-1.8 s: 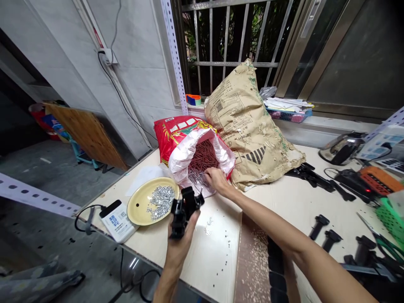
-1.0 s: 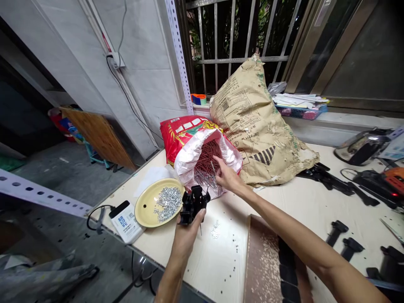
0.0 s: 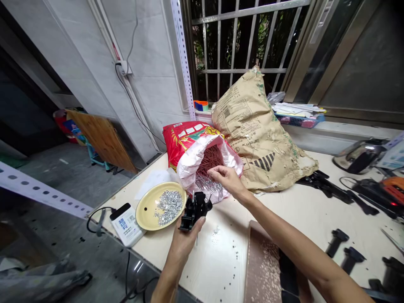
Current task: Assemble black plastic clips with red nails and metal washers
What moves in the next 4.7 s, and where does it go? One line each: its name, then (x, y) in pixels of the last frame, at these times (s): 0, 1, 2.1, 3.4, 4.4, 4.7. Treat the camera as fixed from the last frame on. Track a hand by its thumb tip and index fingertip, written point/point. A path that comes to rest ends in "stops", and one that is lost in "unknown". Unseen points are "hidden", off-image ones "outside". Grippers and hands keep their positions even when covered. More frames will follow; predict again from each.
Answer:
bunch of black plastic clips: (195, 210) (213, 208) (195, 208) (199, 205) (215, 206) (218, 215)
left hand: (204, 217)/(196, 203) (216, 215)/(214, 208) (208, 211)/(204, 208) (207, 208)/(201, 199) (220, 216)/(220, 207) (229, 220)/(225, 210)
right hand: (210, 171)/(207, 173) (222, 191)/(216, 194) unknown

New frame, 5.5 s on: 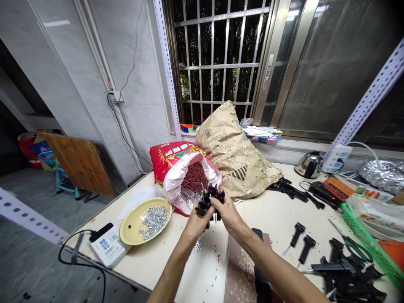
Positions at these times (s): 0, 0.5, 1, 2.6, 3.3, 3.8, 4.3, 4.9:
bunch of black plastic clips: (210, 201) (209, 202) (193, 203) (247, 197) (248, 205) stops
black plastic clip with nail: hidden hidden hidden hidden (294, 260) (288, 257) (276, 247) (246, 249)
left hand: (214, 203)/(212, 198) (214, 200)/(210, 187) (204, 193)/(200, 189) (252, 206)/(251, 189) (300, 242)/(322, 232) (201, 229)/(203, 226) (203, 233)/(206, 234) (219, 232)/(219, 230)
right hand: (211, 196)/(211, 190) (214, 204)/(214, 196) (228, 200)/(229, 196) (260, 191)/(261, 187) (266, 216)/(265, 208) (271, 228)/(266, 220) (263, 235)/(258, 229) (230, 241)/(221, 231)

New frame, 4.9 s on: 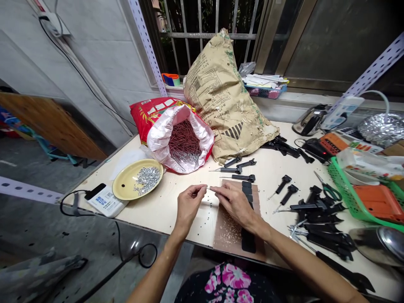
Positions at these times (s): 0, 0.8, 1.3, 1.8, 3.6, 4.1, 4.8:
black plastic clip with nail: (232, 200) (239, 203) (252, 206) (257, 205) (281, 213) (285, 206) (285, 204)
left hand: (206, 189)/(207, 187) (212, 191)/(213, 190) (219, 190)/(219, 193) (225, 191)/(224, 195) (234, 204)/(233, 191) stops
right hand: (217, 195)/(209, 188) (223, 199)/(215, 193) (227, 196)/(225, 195) (233, 196)/(230, 197) (258, 208)/(253, 212) (260, 203)/(258, 207) (267, 201)/(264, 201)

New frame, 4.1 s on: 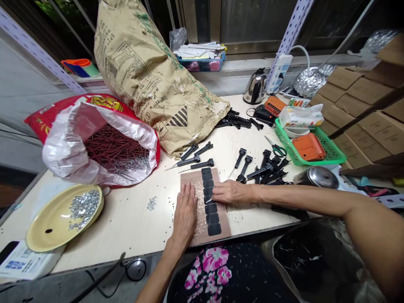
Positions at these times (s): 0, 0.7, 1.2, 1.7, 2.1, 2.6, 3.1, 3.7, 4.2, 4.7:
black plastic clip with nail: (236, 184) (236, 181) (245, 162) (240, 159) stops
black plastic clip with nail: (202, 165) (202, 165) (202, 165) (202, 167) (199, 165) (185, 201) (189, 200) (198, 200) (203, 199) (208, 197)
left hand: (195, 199)/(194, 186) (195, 199)/(193, 185) (194, 199)/(194, 187) (139, 218)/(142, 211) (142, 215)/(148, 212) (138, 215)/(139, 216) (140, 217)/(142, 215) (156, 208)/(158, 206) (162, 206)/(164, 205) (168, 203)/(170, 204)
right hand: (215, 190)/(216, 193) (222, 185)/(221, 186) (226, 165)/(230, 167) (185, 170)/(188, 173) (181, 166)/(174, 163) (157, 212)/(149, 211) (158, 213)/(150, 212) (167, 210)/(164, 207) (173, 206)/(171, 206) (179, 205)/(177, 205)

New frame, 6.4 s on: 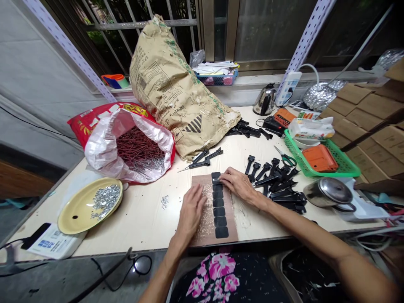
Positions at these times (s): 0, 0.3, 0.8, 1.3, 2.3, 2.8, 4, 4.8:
black plastic clip with nail: (239, 181) (238, 178) (236, 172) (241, 202) (255, 177) hidden hidden hidden
black plastic clip with nail: (199, 164) (199, 164) (199, 164) (199, 164) (199, 164) (199, 166) (195, 202) (202, 201)
left hand: (206, 198)/(204, 187) (207, 200)/(205, 187) (202, 202)/(202, 189) (201, 203)/(201, 190) (199, 205)/(201, 191) (172, 207)/(174, 195) (149, 209)/(155, 208) (159, 205)/(161, 202)
right hand: (221, 181)/(219, 181) (221, 176)/(221, 177) (216, 175)/(218, 177) (220, 207)/(222, 210) (235, 184)/(239, 187) (185, 169)/(188, 171) (166, 210)/(163, 207) (170, 205)/(172, 203)

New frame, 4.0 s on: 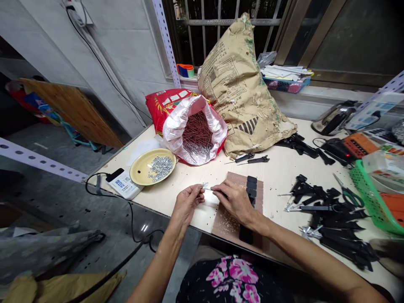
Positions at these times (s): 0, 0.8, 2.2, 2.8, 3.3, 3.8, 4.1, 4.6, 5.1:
black plastic clip with nail: (240, 197) (247, 198) (278, 206) (282, 208) (285, 209) (289, 210) hidden hidden hidden
black plastic clip with nail: (258, 160) (258, 160) (258, 160) (258, 160) (258, 160) (258, 160) (258, 160) (260, 162) (252, 181)
left hand: (201, 186)/(203, 187) (211, 186)/(210, 184) (242, 191)/(242, 189) (236, 201)/(240, 189) (235, 202)/(241, 189) (235, 202)/(239, 190) (228, 196)/(230, 186) (197, 179)/(198, 177) (202, 191)/(202, 189)
right hand: (215, 193)/(212, 190) (220, 190)/(220, 189) (256, 192)/(253, 192) (260, 202)/(256, 206) (260, 205)/(258, 208) (273, 209)/(275, 212) (263, 167)/(264, 169) (247, 163)/(246, 164) (235, 176)/(228, 172)

